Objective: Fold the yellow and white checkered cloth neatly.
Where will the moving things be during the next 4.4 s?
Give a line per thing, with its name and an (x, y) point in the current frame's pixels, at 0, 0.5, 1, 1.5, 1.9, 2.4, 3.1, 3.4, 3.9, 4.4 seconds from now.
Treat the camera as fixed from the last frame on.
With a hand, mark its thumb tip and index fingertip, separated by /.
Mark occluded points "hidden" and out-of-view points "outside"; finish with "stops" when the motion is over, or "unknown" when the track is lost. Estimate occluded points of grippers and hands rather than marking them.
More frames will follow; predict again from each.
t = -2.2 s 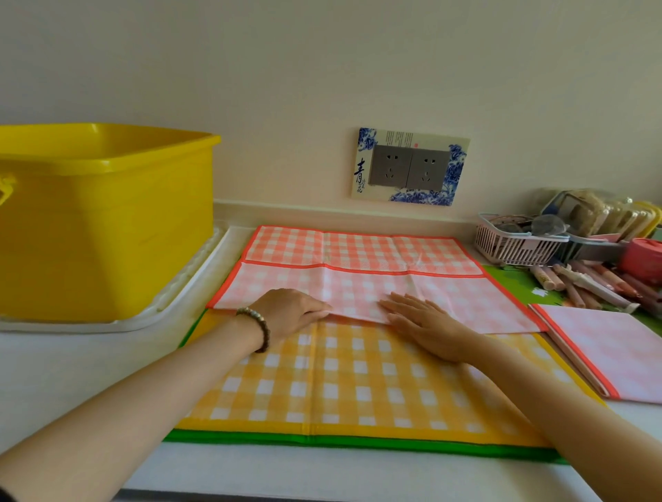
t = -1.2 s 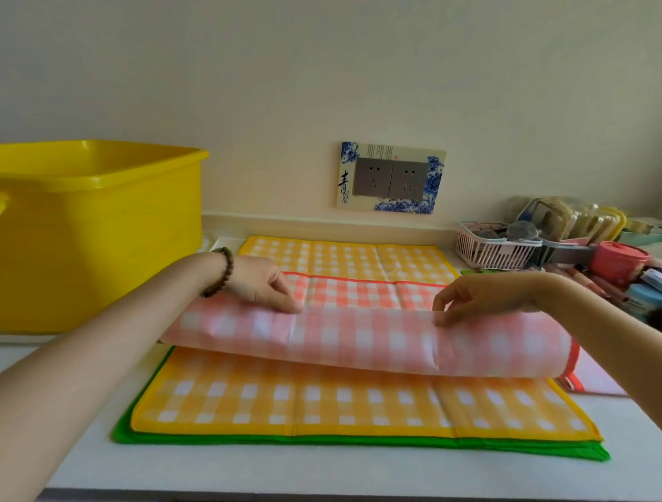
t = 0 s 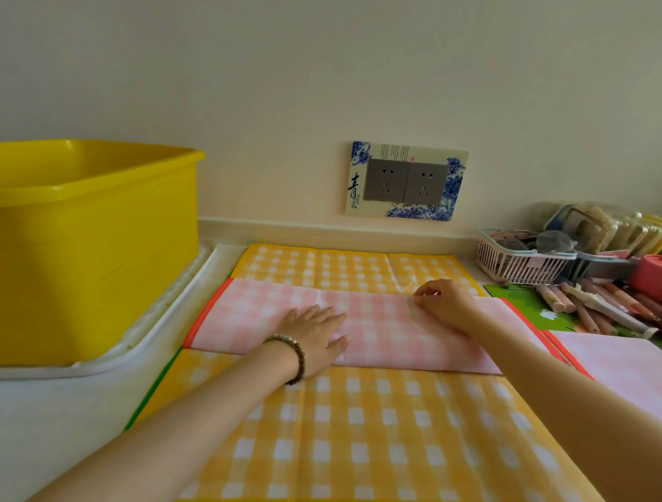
pink and white checkered cloth with red trim: (370, 327) (361, 327) (363, 324) (370, 327) (368, 325) (358, 322) (356, 328) (373, 322) (367, 328) (368, 375)
left hand: (347, 334)/(347, 309) (346, 335)/(345, 308) (360, 347)/(344, 308) (362, 347)/(344, 308) (362, 347)/(345, 308) (354, 347)/(344, 312) (295, 344)/(286, 315) (331, 309)/(323, 287) (339, 301)/(342, 292) (337, 330)/(304, 340)
right hand: (417, 298)/(414, 299) (369, 309)/(364, 314) (371, 324)/(376, 303) (458, 333)/(463, 311) (440, 326)/(447, 305) (359, 323)/(364, 304) (361, 325)/(365, 304) (369, 348)/(363, 324) (384, 367)/(377, 359) (433, 339)/(418, 335)

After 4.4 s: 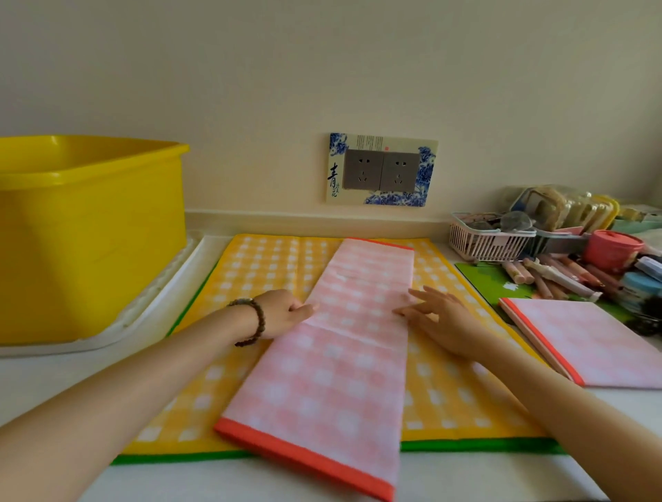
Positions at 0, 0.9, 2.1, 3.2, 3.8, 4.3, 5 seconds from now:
pink and white checkered cloth with red trim: (346, 342) (362, 342) (365, 293) (361, 295) (361, 298) (360, 295) (354, 335)
left hand: (318, 302)/(288, 312) (323, 436)/(327, 335) (320, 327)/(311, 311) (335, 355)/(349, 332) (320, 362)/(337, 336) (333, 390)/(335, 328) (276, 366)/(338, 340)
right hand: (404, 308)/(393, 306) (432, 372)/(400, 357) (413, 315)/(415, 317) (357, 357)/(342, 330) (422, 362)/(398, 338) (411, 333)/(393, 319) (417, 386)/(380, 343)

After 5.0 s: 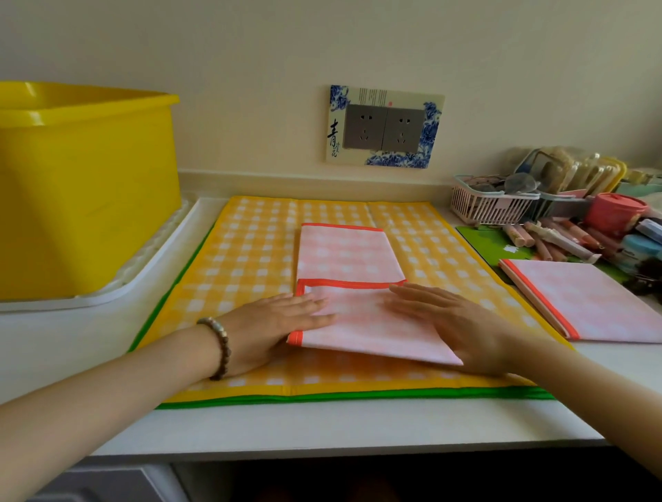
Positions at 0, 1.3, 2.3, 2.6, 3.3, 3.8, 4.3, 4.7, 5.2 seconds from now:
pink and white checkered cloth with red trim: (357, 292) (354, 242) (340, 248) (348, 250) (349, 250) (340, 258) (341, 260) (349, 258) (348, 254)
left hand: (279, 322)/(342, 297) (314, 264)/(304, 264) (325, 284)/(336, 272) (325, 288)/(335, 274) (328, 239)/(329, 238) (318, 241)/(314, 227) (318, 241)/(312, 225) (318, 235)/(310, 222) (301, 236)/(297, 238)
right hand: (420, 340)/(384, 300) (392, 254)/(398, 268) (353, 263)/(349, 245) (333, 294)/(334, 265) (387, 287)/(377, 265) (335, 240)/(332, 224) (349, 241)/(362, 226) (374, 238)/(386, 233) (388, 254)/(394, 254)

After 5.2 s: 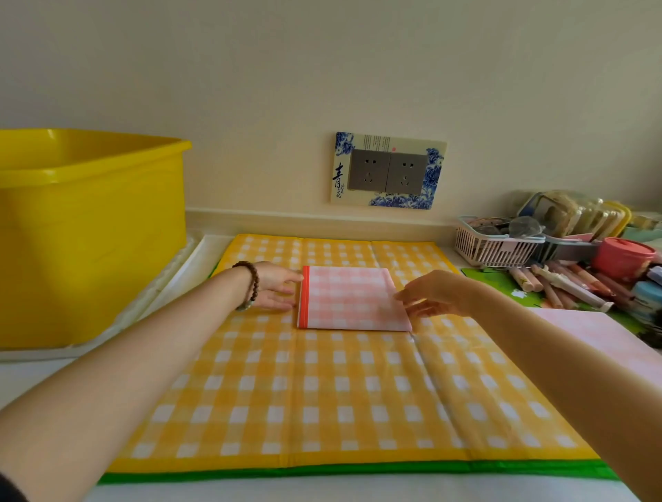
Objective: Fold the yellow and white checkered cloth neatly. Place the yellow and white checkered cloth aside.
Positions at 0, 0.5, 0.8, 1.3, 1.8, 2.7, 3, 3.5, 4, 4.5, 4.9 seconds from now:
pink and white checkered cloth with red trim: (352, 298) (361, 303) (407, 282) (561, 281) (590, 334) (586, 348) (588, 349) (597, 349) (602, 343) stops
yellow and white checkered cloth: (350, 342) (350, 342) (350, 342) (350, 342) (350, 342) (350, 342) (350, 342) (350, 342) (350, 342) (348, 323) (344, 319)
left hand: (304, 280)/(299, 280) (310, 303)/(314, 302) (356, 280)/(357, 274) (509, 280)/(508, 272) (557, 329)/(538, 324) (560, 337)/(533, 334) (553, 324)/(529, 333) (562, 321)/(521, 326) (459, 369)/(411, 314) (325, 494)/(335, 384) (321, 466)/(339, 399)
right hand: (393, 299)/(399, 298) (403, 303)/(406, 304) (453, 280)/(449, 282) (627, 277)/(628, 275) (648, 327)/(651, 330) (642, 344)/(648, 344) (633, 341)/(637, 337) (631, 325)/(636, 321) (480, 360)/(459, 311) (384, 474)/(363, 396) (392, 457)/(371, 417)

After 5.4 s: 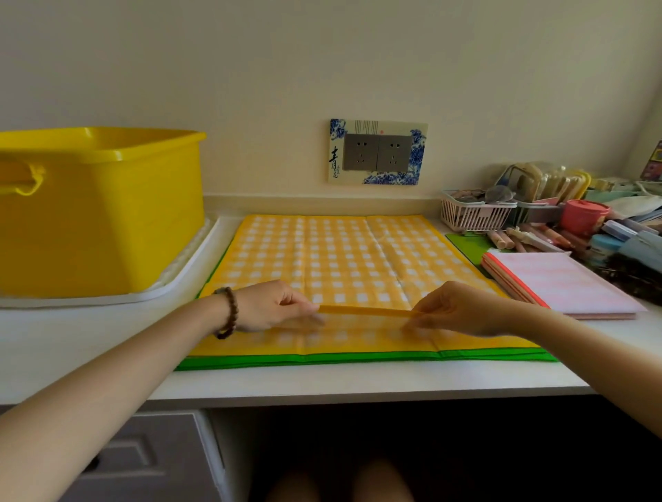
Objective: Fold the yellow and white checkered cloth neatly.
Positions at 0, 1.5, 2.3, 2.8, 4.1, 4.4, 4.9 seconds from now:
left hand: (327, 307)/(328, 329) (342, 281)/(329, 264) (340, 286)/(326, 263) (338, 286)/(329, 262) (284, 292)/(286, 268) (294, 289)/(293, 267) (311, 298)/(319, 285)
right hand: (408, 322)/(401, 329) (382, 252)/(382, 252) (357, 269)/(353, 256) (434, 273)/(439, 260) (348, 275)/(345, 258) (351, 276)/(344, 265) (378, 302)/(363, 282)

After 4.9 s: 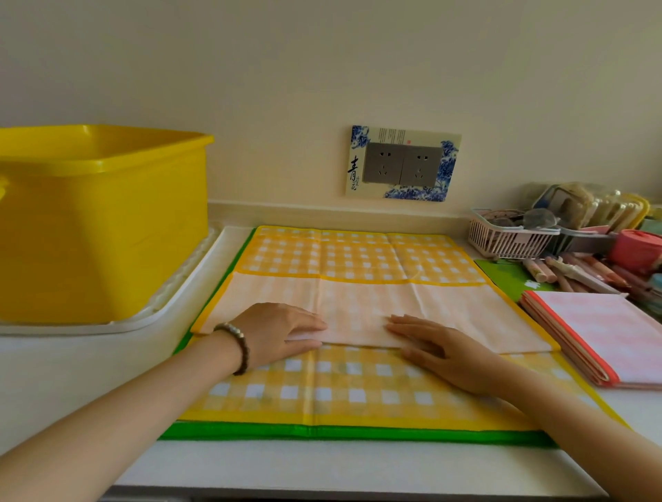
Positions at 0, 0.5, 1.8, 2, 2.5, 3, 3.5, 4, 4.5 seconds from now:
yellow and white checkered cloth: (360, 292) (362, 283) (371, 308) (370, 308) (368, 302) stops
left hand: (321, 340)/(331, 321) (322, 310)/(309, 329) (353, 319)/(354, 297) (351, 316)/(353, 295) (353, 316)/(353, 292) (351, 316)/(352, 292) (352, 316)/(353, 292) (363, 326)/(352, 293) (288, 326)/(295, 294)
right hand: (401, 350)/(383, 321) (431, 321)/(427, 332) (404, 282)/(402, 282) (402, 280)/(400, 280) (360, 291)/(355, 286) (419, 303)/(421, 284) (453, 300)/(454, 284) (367, 309)/(372, 286) (374, 309)/(373, 288)

